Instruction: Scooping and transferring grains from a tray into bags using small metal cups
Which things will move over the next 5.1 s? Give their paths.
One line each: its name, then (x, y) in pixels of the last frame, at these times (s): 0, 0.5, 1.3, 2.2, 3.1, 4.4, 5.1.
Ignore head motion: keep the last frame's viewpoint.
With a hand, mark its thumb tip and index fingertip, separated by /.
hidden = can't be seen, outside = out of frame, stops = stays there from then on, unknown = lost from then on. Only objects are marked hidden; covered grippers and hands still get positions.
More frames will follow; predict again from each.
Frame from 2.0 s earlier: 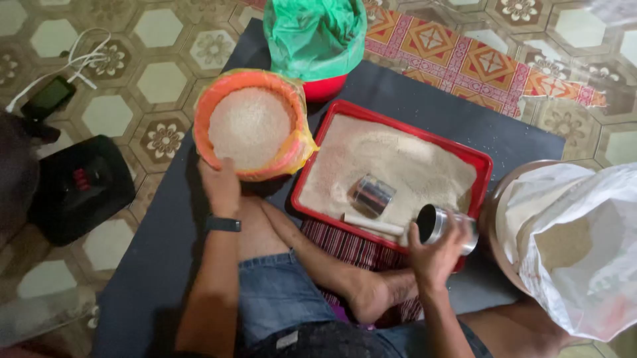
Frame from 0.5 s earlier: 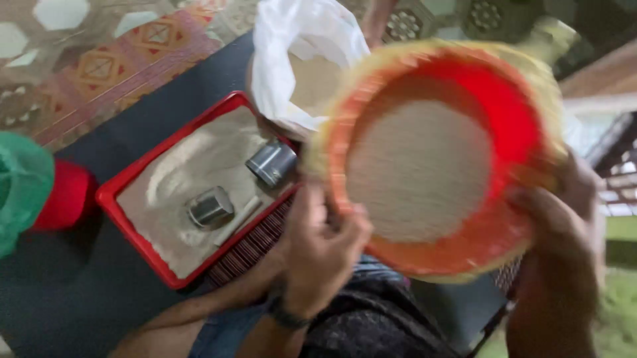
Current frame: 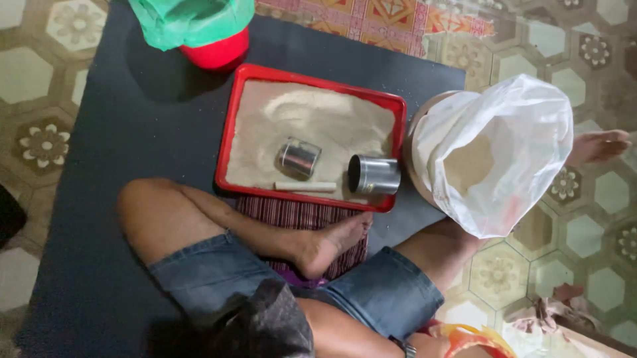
red bucket lined with yellow bag: (474, 344) hidden hidden outside stops
red bucket lined with green bag: (197, 22) (197, 22) (154, 44) (153, 104) stops
small metal cup: (299, 158) (299, 158) (299, 158) (299, 158) (299, 158) (258, 161) (318, 137)
large metal cup: (374, 175) (374, 175) (374, 175) (374, 175) (374, 175) (381, 99) (353, 135)
left hand: outside (354, 142)/(347, 140) (141, 106)/(152, 90) (269, 189)/(270, 184) (235, 140)/(227, 126) (272, 169)/(241, 144) (334, 146)/(300, 118)

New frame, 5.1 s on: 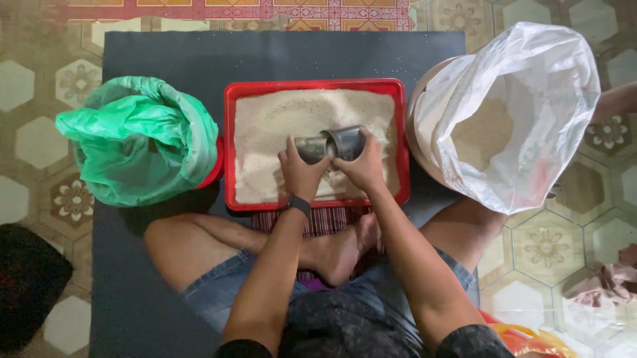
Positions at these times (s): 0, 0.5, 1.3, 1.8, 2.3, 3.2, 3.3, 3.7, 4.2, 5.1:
small metal cup: (311, 150) (291, 159) (328, 151) stops
large metal cup: (345, 142) (367, 145) (362, 127) (358, 123) (357, 117) (355, 114) (351, 114) (338, 123) (375, 161) (389, 172)
white leveling stick: (315, 199) (315, 199) (315, 199) (315, 199) (315, 199) (315, 199) (315, 199) (315, 199) (317, 196) (339, 150)
left hand: (328, 156)/(290, 135) (309, 179)/(302, 166) (327, 187)/(322, 165) (333, 190)/(327, 161) (331, 190)/(327, 160) (284, 136)/(265, 125) (290, 141)/(274, 129) (314, 174)/(300, 155) (322, 193)/(324, 185) (336, 159)/(337, 144)
right hand: (331, 159)/(361, 127) (374, 151)/(393, 146) (352, 151)/(388, 107) (348, 154)/(375, 102) (348, 152)/(371, 98) (347, 151)/(365, 94) (345, 151)/(362, 94) (339, 162)/(342, 110) (365, 190)/(384, 145) (369, 191)/(405, 159)

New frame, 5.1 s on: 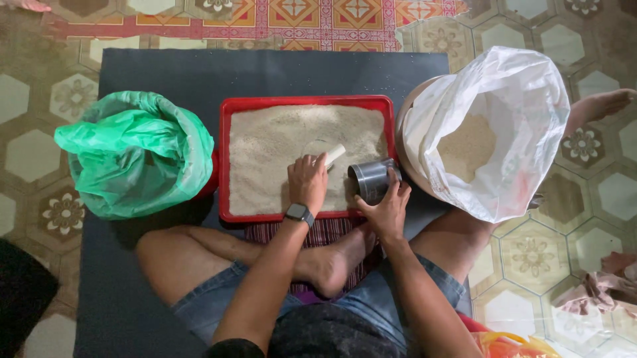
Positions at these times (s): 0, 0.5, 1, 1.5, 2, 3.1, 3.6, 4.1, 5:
small metal cup: (315, 160) (315, 160) (315, 160) (315, 160) (320, 159) (148, 113) (143, 138) (136, 136) (145, 136)
white leveling stick: (326, 159) (308, 138) (321, 179) (323, 192) (308, 203) stops
left hand: (323, 168)/(324, 154) (304, 148)/(302, 134) (313, 184)/(319, 172) (316, 197)/(322, 185) (328, 181)/(304, 148) (160, 106)/(84, 92) (122, 119)/(94, 124) (104, 123)/(96, 123) (123, 122)/(99, 121)

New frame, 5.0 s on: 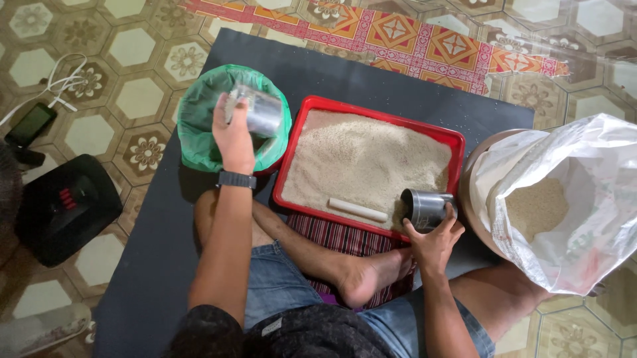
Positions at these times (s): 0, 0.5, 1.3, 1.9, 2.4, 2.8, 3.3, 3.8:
small metal cup: (255, 111) (332, 158) (363, 187) (346, 175) (360, 182) (365, 179) (374, 182) (395, 178)
large metal cup: (428, 209) (428, 206) (402, 191) (435, 174) (395, 179) (412, 191) (427, 188) (444, 170)
left hand: (247, 95)/(226, 90) (333, 147)/(310, 134) (369, 205)/(346, 164) (361, 188)/(321, 161) (371, 198)/(339, 165) (381, 194)/(345, 162) (377, 201)/(378, 190) (386, 220)/(392, 192)
right hand: (405, 221)/(448, 203) (404, 221)/(448, 203) (378, 206)/(418, 186) (411, 186)/(457, 167) (373, 199)/(410, 173) (420, 197)/(440, 198) (429, 198)/(455, 194) (431, 187)/(481, 164)

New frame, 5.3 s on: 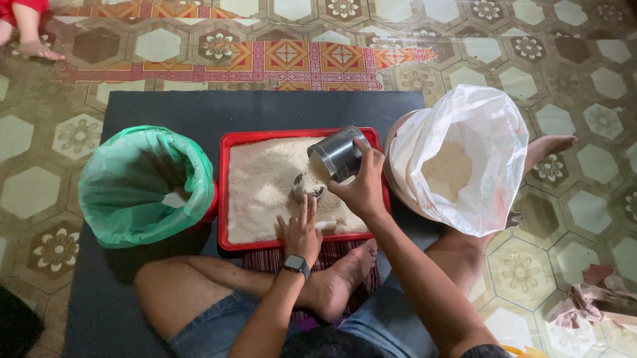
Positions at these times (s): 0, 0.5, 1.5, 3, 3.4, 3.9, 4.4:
large metal cup: (338, 154) (338, 153) (335, 152) (321, 153) (340, 159) (354, 195) (354, 194)
white leveling stick: (323, 226) (323, 226) (323, 226) (291, 197) (284, 164) (306, 188) (300, 171)
left hand: (317, 231)/(314, 197) (315, 231)/(312, 198) (309, 231)/(306, 199) (280, 211)/(279, 200) (278, 182)/(274, 172) (294, 202)/(292, 188) (285, 183)/(287, 169)
right hand: (330, 181)/(357, 136) (329, 181)/(355, 135) (326, 180)/(350, 135) (320, 187)/(331, 140) (334, 192)/(349, 149) (344, 218)/(366, 181) (342, 218)/(365, 182)

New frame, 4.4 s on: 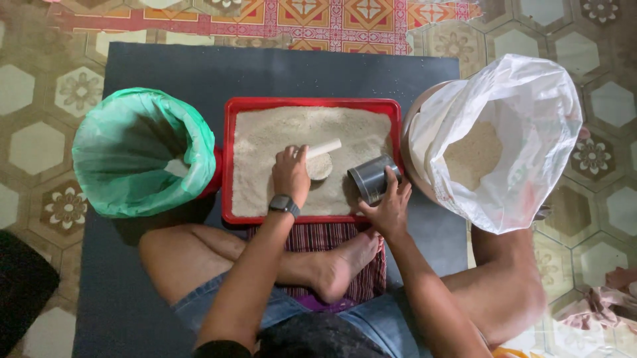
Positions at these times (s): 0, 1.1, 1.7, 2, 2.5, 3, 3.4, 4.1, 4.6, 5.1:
small metal cup: (317, 166) (317, 166) (317, 166) (317, 166) (317, 166) (308, 162) (236, 137) (153, 132) (148, 134) (175, 136)
white leveling stick: (318, 151) (309, 209) stops
left hand: (302, 162)/(306, 147) (264, 205)/(242, 186) (239, 212)/(225, 194) (249, 205)/(230, 191) (295, 186)/(268, 164) (328, 174)/(299, 147) (269, 141)/(214, 116) (137, 105)/(114, 113) (133, 114)/(129, 117) (164, 118)/(135, 121)
right hand: (359, 204)/(388, 168) (388, 186)/(410, 174) (406, 201)/(402, 203) (409, 205)/(405, 205) (400, 217)/(405, 211) (399, 222)/(401, 215) (398, 217)/(400, 212) (397, 215)/(400, 213) (396, 214)/(402, 213) (387, 219)/(412, 190)

